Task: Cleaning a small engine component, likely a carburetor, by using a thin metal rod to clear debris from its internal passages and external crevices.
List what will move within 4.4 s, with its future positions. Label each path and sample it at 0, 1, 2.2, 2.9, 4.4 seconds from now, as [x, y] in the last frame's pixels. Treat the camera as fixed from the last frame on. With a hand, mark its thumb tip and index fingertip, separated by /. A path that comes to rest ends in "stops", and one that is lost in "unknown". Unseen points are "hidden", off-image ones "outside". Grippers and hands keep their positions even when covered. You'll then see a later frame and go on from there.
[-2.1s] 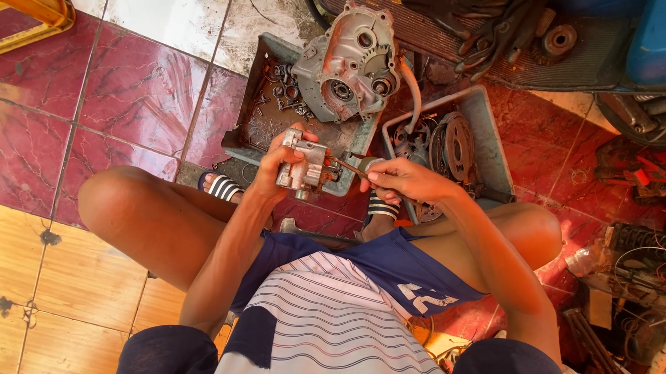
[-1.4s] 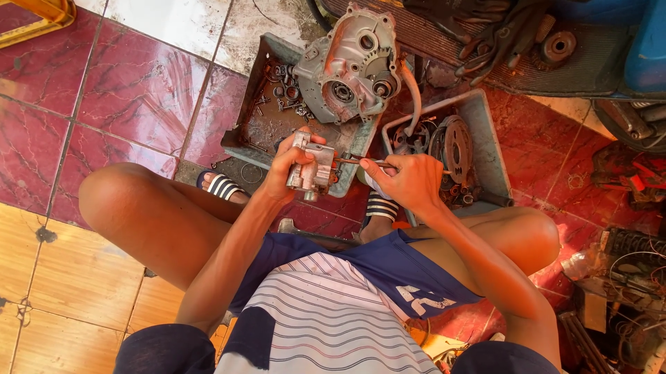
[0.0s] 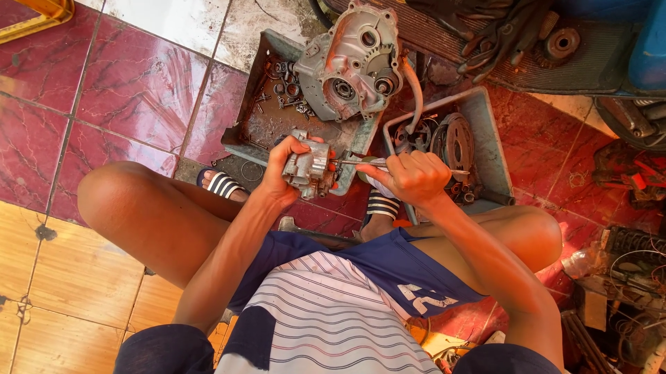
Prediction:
thin metal rod: [392, 165] [394, 166] [389, 160] [376, 174] [378, 164]
left hand: [309, 144]/[328, 134] [315, 143]/[330, 136] [309, 143]/[326, 131] [310, 170]/[321, 153] [316, 158]/[332, 141]
right hand: [364, 166]/[399, 177] [364, 164]/[396, 175] [361, 161]/[391, 169] [368, 167]/[385, 190] [385, 165]/[379, 170]

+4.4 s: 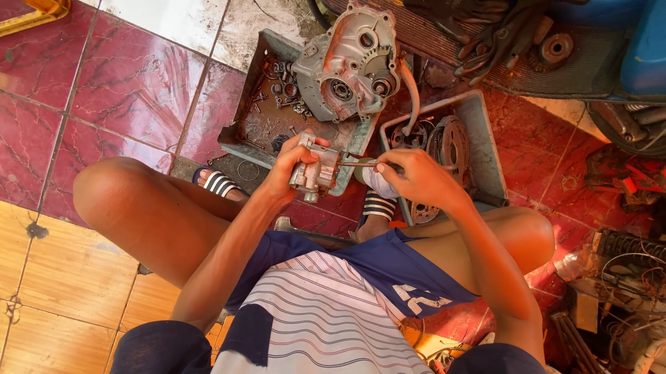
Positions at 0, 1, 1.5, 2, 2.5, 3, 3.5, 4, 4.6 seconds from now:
small silver metal engine component: [315, 168] [306, 165] [307, 162] [314, 157] [313, 165] [311, 157] [320, 155] [329, 148] [315, 132]
thin metal rod: [377, 165] [372, 183] [371, 175] [391, 160] [391, 164] [384, 149] [360, 150] [336, 137] [324, 123]
left hand: [316, 158]/[332, 142] [305, 161]/[321, 145] [304, 160]/[321, 145] [314, 143]/[334, 129] [316, 140]/[323, 139] [308, 121]/[314, 139] [313, 120]/[331, 136] [321, 118]/[309, 124] [312, 106]/[313, 120]
right hand: [383, 166]/[377, 171] [387, 189]/[368, 183] [375, 174]/[387, 198] [373, 161]/[409, 176] [369, 163]/[403, 173] [374, 151]/[402, 162] [354, 168]/[360, 152] [329, 156]/[339, 144] [309, 138]/[317, 125]

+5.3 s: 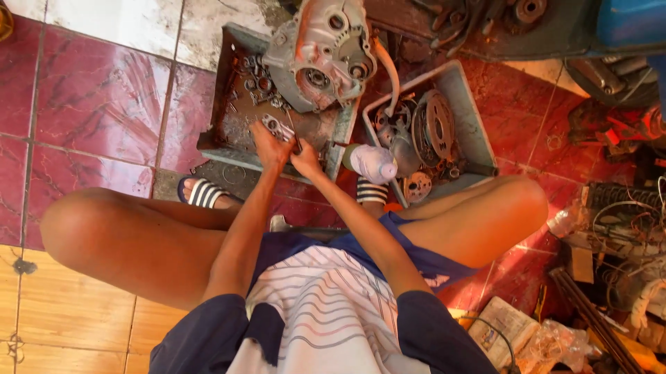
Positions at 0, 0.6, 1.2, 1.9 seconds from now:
left hand: [292, 138]/[265, 123] [296, 144]/[272, 124] [294, 141]/[279, 128] [291, 144]/[277, 129]
right hand: [285, 150]/[290, 144] [290, 154]/[298, 132] [305, 141]/[305, 128] [307, 144]/[304, 127]

